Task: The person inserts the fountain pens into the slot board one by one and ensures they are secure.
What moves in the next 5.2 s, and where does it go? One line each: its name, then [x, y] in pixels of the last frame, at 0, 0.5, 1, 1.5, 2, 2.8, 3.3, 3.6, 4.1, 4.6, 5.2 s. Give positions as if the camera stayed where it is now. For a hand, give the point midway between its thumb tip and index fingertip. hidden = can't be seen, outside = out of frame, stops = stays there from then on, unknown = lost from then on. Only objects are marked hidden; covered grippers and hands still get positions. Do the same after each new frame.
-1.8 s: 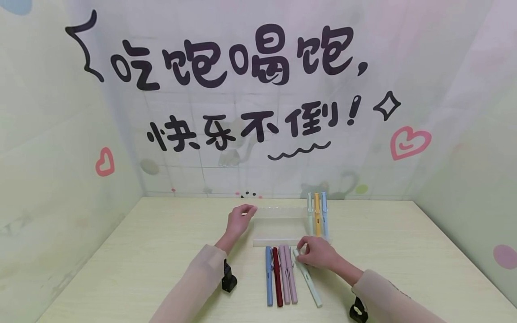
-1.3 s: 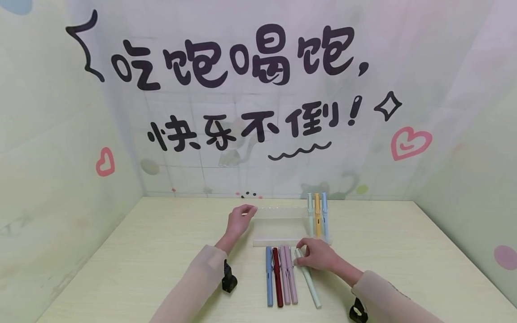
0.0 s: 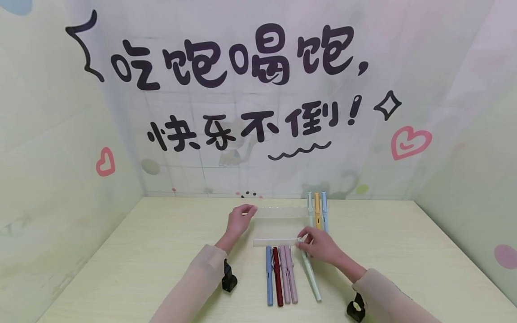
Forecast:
pale green fountain pen: [309, 270] [310, 260] [309, 241] [312, 229] [311, 217] [307, 213] [305, 216] stops
right hand: [290, 242] [292, 229] [293, 213] [297, 199] [300, 190] [299, 191] [296, 195] stops

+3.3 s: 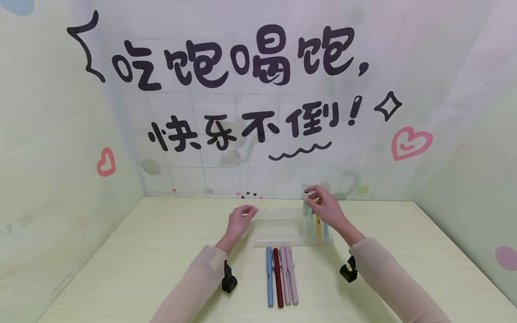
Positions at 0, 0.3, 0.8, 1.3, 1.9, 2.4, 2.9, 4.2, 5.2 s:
right hand: [297, 195] [297, 197] [296, 198] [294, 197] [295, 195] [294, 195] [294, 195] [289, 229] [281, 253]

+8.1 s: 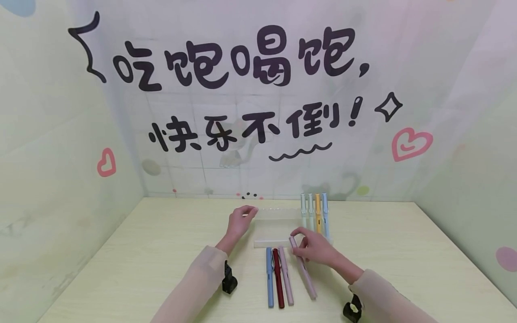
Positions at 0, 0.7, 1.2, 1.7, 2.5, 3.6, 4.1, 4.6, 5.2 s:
mauve fountain pen: [303, 268] [302, 250] [301, 231] [300, 219] [299, 211] [296, 216] stops
right hand: [284, 244] [285, 226] [287, 208] [288, 198] [288, 191] [286, 197] stops

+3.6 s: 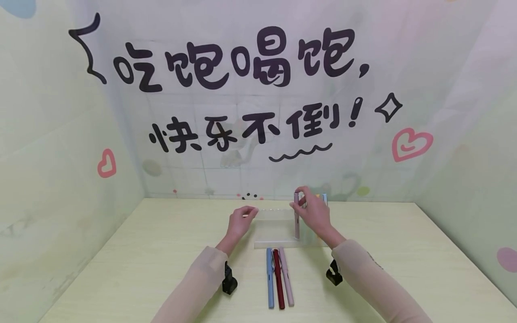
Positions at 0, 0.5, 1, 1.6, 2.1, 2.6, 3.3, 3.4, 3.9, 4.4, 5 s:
right hand: [286, 198] [287, 200] [288, 199] [289, 198] [289, 198] [290, 195] [284, 225] [283, 232] [279, 246] [272, 251] [276, 255]

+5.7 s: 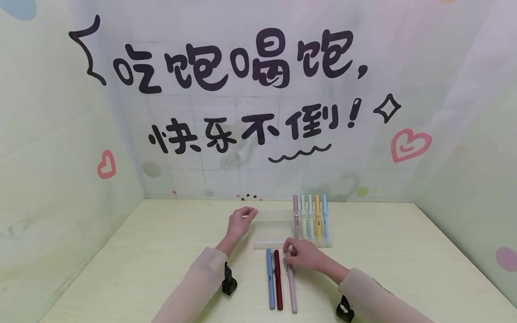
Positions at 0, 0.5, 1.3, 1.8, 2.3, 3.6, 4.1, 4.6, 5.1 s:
lilac fountain pen: [292, 282] [295, 279] [293, 261] [295, 242] [297, 228] [290, 213] [291, 216] stops
right hand: [278, 256] [280, 251] [280, 231] [284, 216] [286, 201] [286, 191] [285, 195] [282, 198] [280, 199]

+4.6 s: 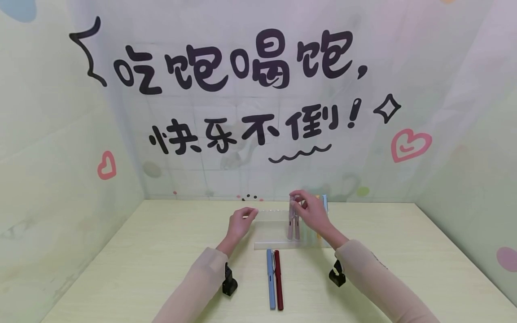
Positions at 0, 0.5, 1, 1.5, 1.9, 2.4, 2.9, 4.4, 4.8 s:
right hand: [284, 199] [281, 200] [281, 199] [280, 199] [281, 199] [280, 198] [282, 197] [269, 255] [268, 258]

